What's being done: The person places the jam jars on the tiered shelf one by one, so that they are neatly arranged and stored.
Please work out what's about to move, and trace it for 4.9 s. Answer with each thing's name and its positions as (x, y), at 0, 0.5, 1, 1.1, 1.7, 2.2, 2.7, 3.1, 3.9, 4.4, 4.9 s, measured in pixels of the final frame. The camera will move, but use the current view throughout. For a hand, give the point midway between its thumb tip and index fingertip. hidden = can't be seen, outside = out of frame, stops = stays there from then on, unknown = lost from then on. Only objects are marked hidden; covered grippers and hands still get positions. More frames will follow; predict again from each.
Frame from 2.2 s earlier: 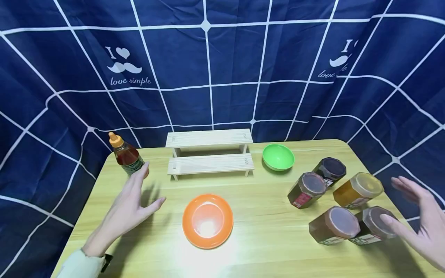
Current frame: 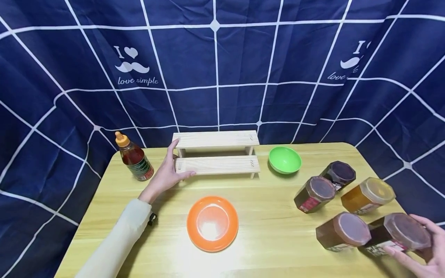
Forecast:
dark brown jam jar with white and pink label: hidden hidden (411, 189) (405, 183) (331, 147) (271, 131) (227, 128) (210, 128) (203, 125) stops

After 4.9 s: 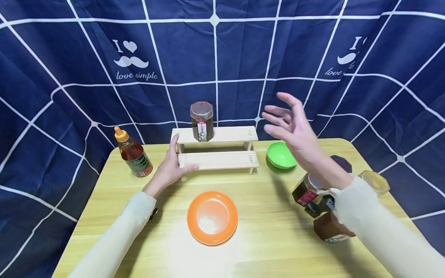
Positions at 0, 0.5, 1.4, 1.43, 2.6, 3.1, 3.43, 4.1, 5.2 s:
red jam jar: (332, 228) (332, 228) (332, 228) (332, 228) (337, 213) (316, 182) (294, 156) (257, 126) (234, 119)
right hand: (281, 110) (341, 141) (364, 220) (363, 220) (342, 215) (323, 184) (302, 157) (263, 122) (240, 113)

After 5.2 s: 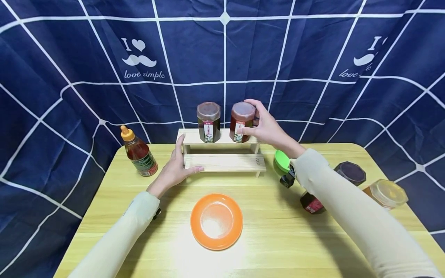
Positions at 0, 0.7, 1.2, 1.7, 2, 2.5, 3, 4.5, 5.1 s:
brown jam jar with pink label: (313, 202) (313, 202) (313, 202) (313, 202) (313, 202) (313, 202) (313, 202) (317, 198) (287, 181)
right hand: (248, 115) (249, 113) (258, 114) (280, 121) (303, 132) (341, 164) (352, 189) (329, 193) (299, 174)

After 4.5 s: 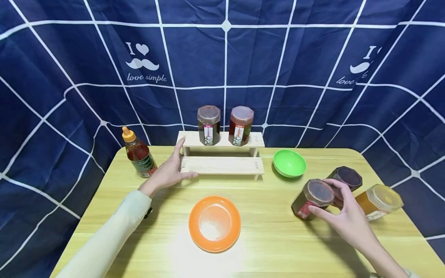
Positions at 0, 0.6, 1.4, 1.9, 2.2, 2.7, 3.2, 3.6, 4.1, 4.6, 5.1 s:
brown jam jar with pink label: (312, 200) (284, 183) (226, 163) (202, 158) (198, 157) stops
right hand: (326, 196) (297, 177) (231, 156) (208, 152) (203, 151) (205, 149) (226, 152) (262, 154) (322, 159) (378, 173) (405, 185)

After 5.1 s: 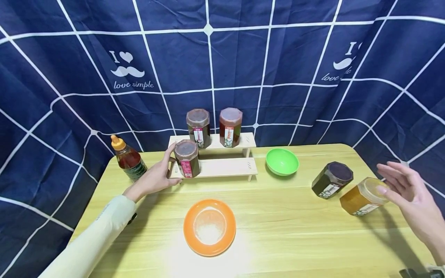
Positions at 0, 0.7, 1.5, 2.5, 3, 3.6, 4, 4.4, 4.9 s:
yellow jam jar: (364, 197) (367, 199) (359, 207) (303, 176) (257, 163) (225, 159) (219, 159) (217, 156) (217, 156)
right hand: (394, 177) (382, 196) (375, 201) (316, 173) (266, 157) (230, 154) (223, 153) (223, 150) (228, 151)

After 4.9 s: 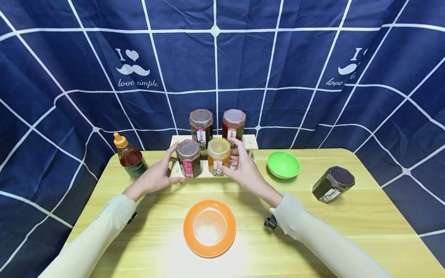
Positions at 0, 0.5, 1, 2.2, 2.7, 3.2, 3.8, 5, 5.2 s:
dark purple jam jar: (333, 185) (333, 185) (333, 185) (333, 185) (335, 185) (335, 187) (318, 198) (263, 165) (257, 160)
right hand: (230, 152) (251, 156) (289, 157) (357, 178) (348, 181) (347, 184) (329, 195) (272, 161) (267, 157)

